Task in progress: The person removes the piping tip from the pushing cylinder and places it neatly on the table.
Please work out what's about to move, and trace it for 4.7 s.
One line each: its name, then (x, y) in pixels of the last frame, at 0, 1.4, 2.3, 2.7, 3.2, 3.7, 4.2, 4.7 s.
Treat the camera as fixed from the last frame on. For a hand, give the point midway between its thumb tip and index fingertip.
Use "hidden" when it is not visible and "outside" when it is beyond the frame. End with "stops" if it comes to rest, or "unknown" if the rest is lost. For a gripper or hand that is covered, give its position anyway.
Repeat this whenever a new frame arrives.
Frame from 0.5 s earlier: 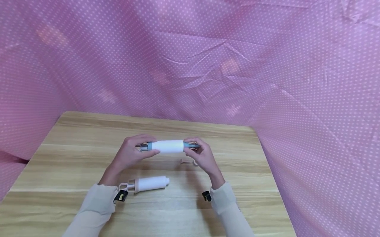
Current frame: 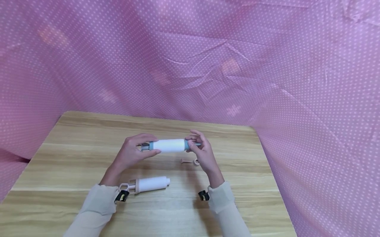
white piping cylinder with blue collar: (164, 145) (168, 155) (158, 145) (161, 147) (173, 155) (171, 152) stops

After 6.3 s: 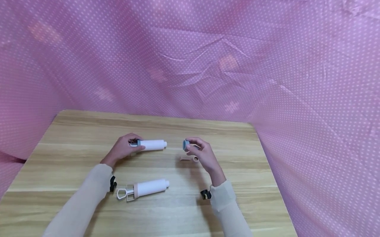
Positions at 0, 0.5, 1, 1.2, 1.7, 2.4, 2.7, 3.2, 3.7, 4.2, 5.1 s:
blue screw ring: (186, 145) (185, 145) (184, 145) (183, 145) (177, 144) (171, 145) stops
left hand: (142, 143) (141, 142) (145, 137) (151, 136) (163, 141) (169, 143) (169, 146) stops
right hand: (184, 143) (183, 143) (182, 143) (181, 143) (176, 143) (169, 144) (169, 145) (171, 148) (174, 148) (179, 147) (178, 145)

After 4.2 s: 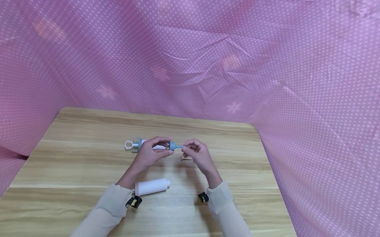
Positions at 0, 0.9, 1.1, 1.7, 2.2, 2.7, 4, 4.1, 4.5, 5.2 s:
long blue piping tip: (179, 147) (178, 146) (178, 146) (174, 148) (169, 148) (168, 148) (168, 149) (168, 149) (167, 146) (171, 142)
blue screw ring: (172, 145) (171, 146) (172, 147) (173, 148) (174, 148) (174, 148) (174, 147) (174, 147) (176, 146) (179, 142)
right hand: (181, 147) (180, 146) (180, 146) (177, 147) (176, 149) (175, 149) (171, 147) (172, 147) (174, 145) (178, 142)

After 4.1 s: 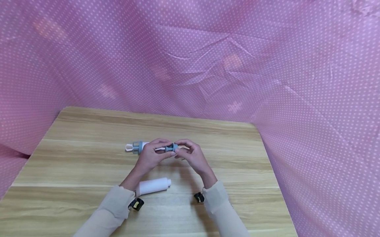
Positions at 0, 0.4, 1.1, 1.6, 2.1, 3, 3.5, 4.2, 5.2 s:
long blue piping tip: (169, 149) (168, 146) (172, 142) (178, 140) (185, 143) (189, 146) stops
blue screw ring: (175, 147) (177, 146) (181, 142) (191, 141) (195, 145) (198, 147) (199, 148) stops
left hand: (171, 148) (170, 144) (168, 139) (173, 138) (180, 142) (183, 143) (185, 145) stops
right hand: (173, 147) (175, 145) (179, 142) (186, 141) (191, 145) (194, 146) (194, 148) stops

